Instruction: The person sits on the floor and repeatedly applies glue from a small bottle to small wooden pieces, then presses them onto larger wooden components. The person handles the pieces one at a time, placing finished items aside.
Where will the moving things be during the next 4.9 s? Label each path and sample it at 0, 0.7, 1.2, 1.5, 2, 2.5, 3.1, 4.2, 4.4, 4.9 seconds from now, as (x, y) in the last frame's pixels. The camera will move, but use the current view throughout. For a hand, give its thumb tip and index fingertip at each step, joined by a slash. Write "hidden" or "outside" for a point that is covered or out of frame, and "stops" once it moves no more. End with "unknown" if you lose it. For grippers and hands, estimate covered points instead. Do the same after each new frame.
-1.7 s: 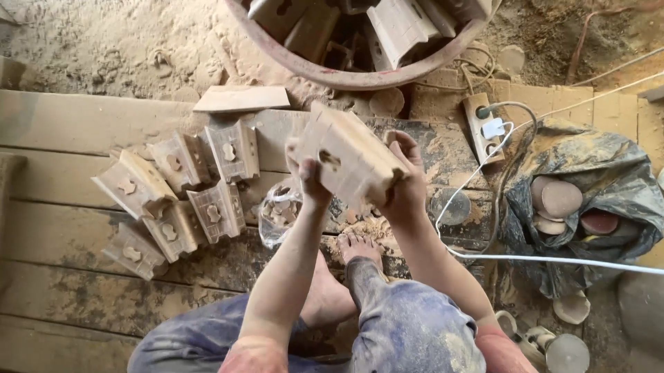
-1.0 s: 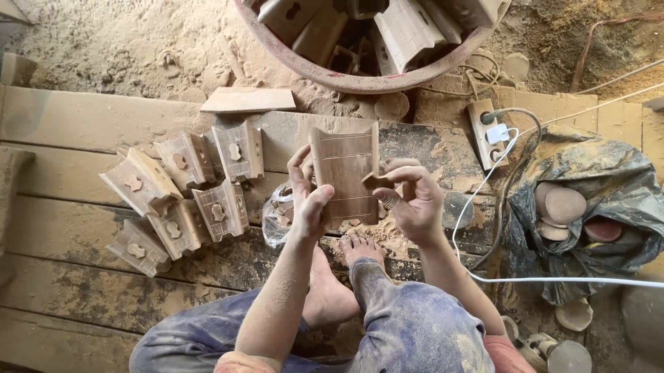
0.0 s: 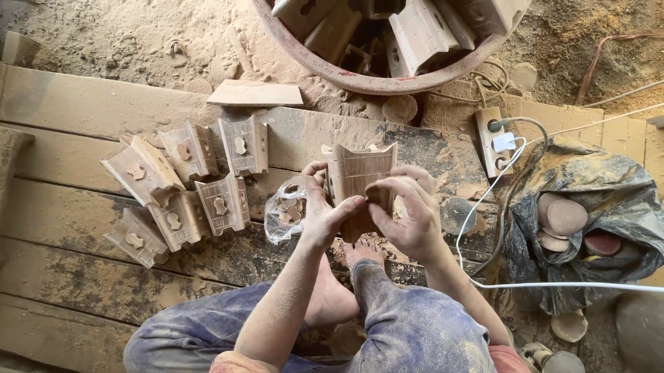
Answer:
carved wooden holder: (361, 189) (354, 192) (361, 197) (360, 199) (360, 198) (360, 198) (343, 187) (339, 184) (347, 183) (353, 184)
small wooden ornament: (372, 193) (357, 198) (362, 200) (362, 200) (361, 200) (361, 200) (346, 189) (341, 187) (350, 187) (356, 188)
small white glue bottle: hidden hidden hidden hidden hidden hidden hidden (409, 172) (406, 190) (402, 189)
left hand: (365, 199)/(328, 163) (354, 200)/(320, 168) (355, 206)/(320, 156) (357, 204)/(324, 148) (360, 208)/(326, 149) (364, 206)/(329, 148) (346, 189)/(313, 151) (342, 188)/(312, 150) (349, 186)/(319, 146) (354, 185)/(326, 148)
right hand: (369, 204)/(377, 186) (365, 211)/(375, 180) (363, 218)/(366, 190) (364, 219)/(368, 191) (362, 218)/(369, 192) (364, 218)/(369, 191) (403, 210)/(403, 184) (411, 182)/(406, 159) (422, 189)/(419, 179) (415, 183)/(416, 179)

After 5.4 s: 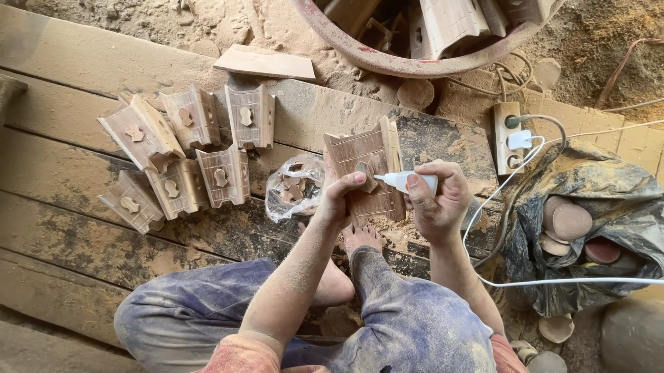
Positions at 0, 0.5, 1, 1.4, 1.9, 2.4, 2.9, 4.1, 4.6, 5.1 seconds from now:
carved wooden holder: (366, 172) (368, 173) (367, 171) (368, 173) (369, 172) (369, 171) (373, 168) (378, 156) stops
small wooden ornament: (365, 176) (366, 179) (364, 176) (365, 178) (366, 177) (367, 177) (376, 172) (387, 147) stops
small white glue bottle: (411, 182) (408, 186) (406, 186) (407, 188) (408, 187) (427, 181) (439, 173) (411, 186) stops
left hand: (365, 175)/(344, 142) (363, 177)/(346, 143) (363, 179)/(356, 158) (362, 175)/(356, 151) (363, 176)/(356, 149) (366, 174)/(362, 149) (357, 178)/(346, 134) (395, 179)/(333, 139) (393, 175)/(330, 136) (392, 179)/(334, 142)
right hand: (414, 174)/(420, 173) (409, 174)/(415, 174) (411, 176)/(417, 176) (407, 176)/(413, 176) (407, 177)/(415, 177) (446, 184)/(446, 175) (452, 186)/(464, 169) (397, 189)/(419, 185) (395, 187)/(417, 183) (395, 185)/(413, 183)

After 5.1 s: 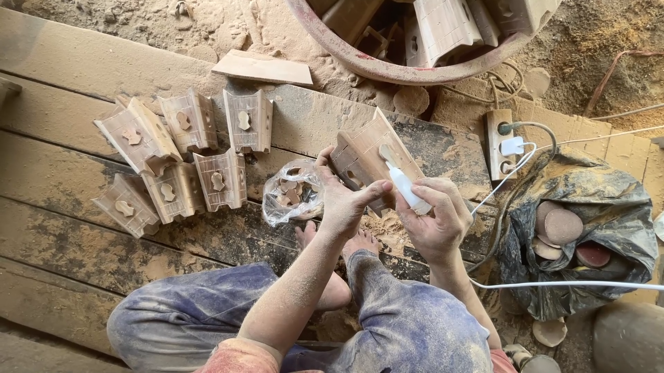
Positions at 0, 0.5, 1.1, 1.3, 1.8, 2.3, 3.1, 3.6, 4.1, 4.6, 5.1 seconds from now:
carved wooden holder: (377, 162) (377, 162) (375, 174) (378, 180) (377, 189) (374, 191) (368, 191) (259, 180) (115, 207) stops
small wooden ornament: (386, 153) (387, 154) (385, 168) (385, 177) (377, 189) (373, 193) (365, 191) (253, 182) (104, 213) stops
small white glue bottle: (409, 190) (409, 191) (457, 168) (437, 170) (425, 175) (424, 178) (416, 180) (416, 155) (400, 149) (391, 151) (389, 151)
left hand: (391, 183)/(333, 146) (389, 183)/(332, 147) (381, 190)/(339, 147) (376, 199)/(347, 139) (381, 193)/(357, 145) (380, 193)/(358, 143) (373, 191)/(356, 142) (232, 155)/(241, 143) (71, 201)/(83, 193) (73, 203)/(85, 196) (77, 199)/(77, 198)
right hand: (394, 189)/(412, 187) (394, 190)/(412, 188) (450, 170)/(462, 155) (438, 168)/(437, 157) (415, 176)/(422, 165) (410, 178)/(423, 168) (402, 178)/(416, 170) (402, 152)/(422, 149) (392, 149)/(402, 144) (385, 154)/(392, 146) (380, 159)/(397, 141)

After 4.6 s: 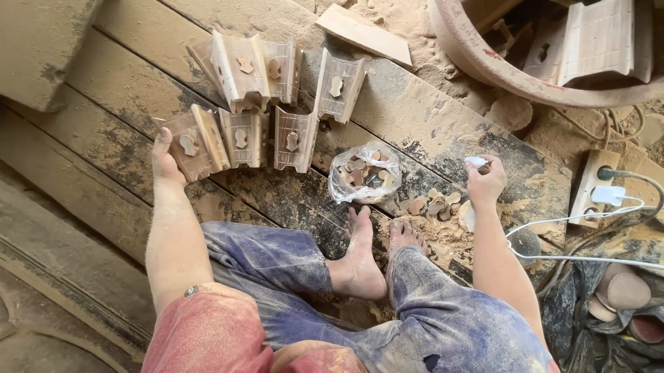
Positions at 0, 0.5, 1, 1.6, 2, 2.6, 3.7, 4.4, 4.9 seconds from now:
small wooden ornament: (188, 144) (186, 141) (188, 146) (201, 149) stops
carved wooden holder: (598, 41) (598, 41) (598, 41) (603, 47) (578, 84) (430, 190) (409, 172) (426, 180) (442, 189)
small wooden ornament: hidden hidden hidden hidden hidden hidden hidden (477, 214) (456, 205)
left hand: (164, 127)/(175, 123) (167, 123)/(164, 122) (167, 126)/(161, 127) (186, 125)/(156, 120) (381, 134)/(386, 103) (442, 211)/(432, 144) (427, 195)/(395, 133) (442, 204)/(411, 136) (453, 210)/(421, 144)
right hand: (468, 163)/(480, 157) (463, 167)/(488, 154) (564, 125)/(602, 116) (617, 72)/(643, 58) (616, 138)/(621, 135) (434, 211)/(436, 206) (415, 219)/(416, 207) (472, 226)/(491, 209) (467, 214)/(471, 205)

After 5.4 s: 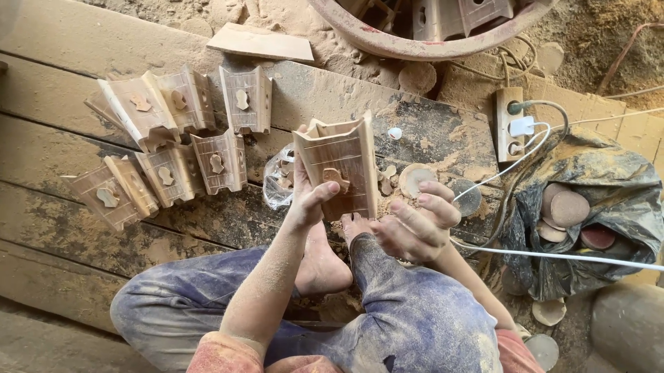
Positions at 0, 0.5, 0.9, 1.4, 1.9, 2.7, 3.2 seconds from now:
carved wooden holder: (338, 169) (339, 166) (346, 162) (346, 157) (352, 166) (359, 172) (360, 173)
small wooden ornament: (335, 180) (336, 185) (352, 184) (358, 193) (357, 184) (361, 184) (364, 182)
left hand: (337, 186)/(300, 128) (342, 194)/(300, 126) (350, 190)/(299, 126) (354, 200)/(298, 128) (362, 192)/(314, 128) (347, 186)/(323, 130) (359, 191)/(330, 125)
right hand: (376, 222)/(377, 225) (366, 211)/(370, 192) (357, 200)/(364, 190) (363, 201)/(365, 206) (361, 193)/(370, 178) (356, 201)/(369, 171) (370, 196)/(367, 174)

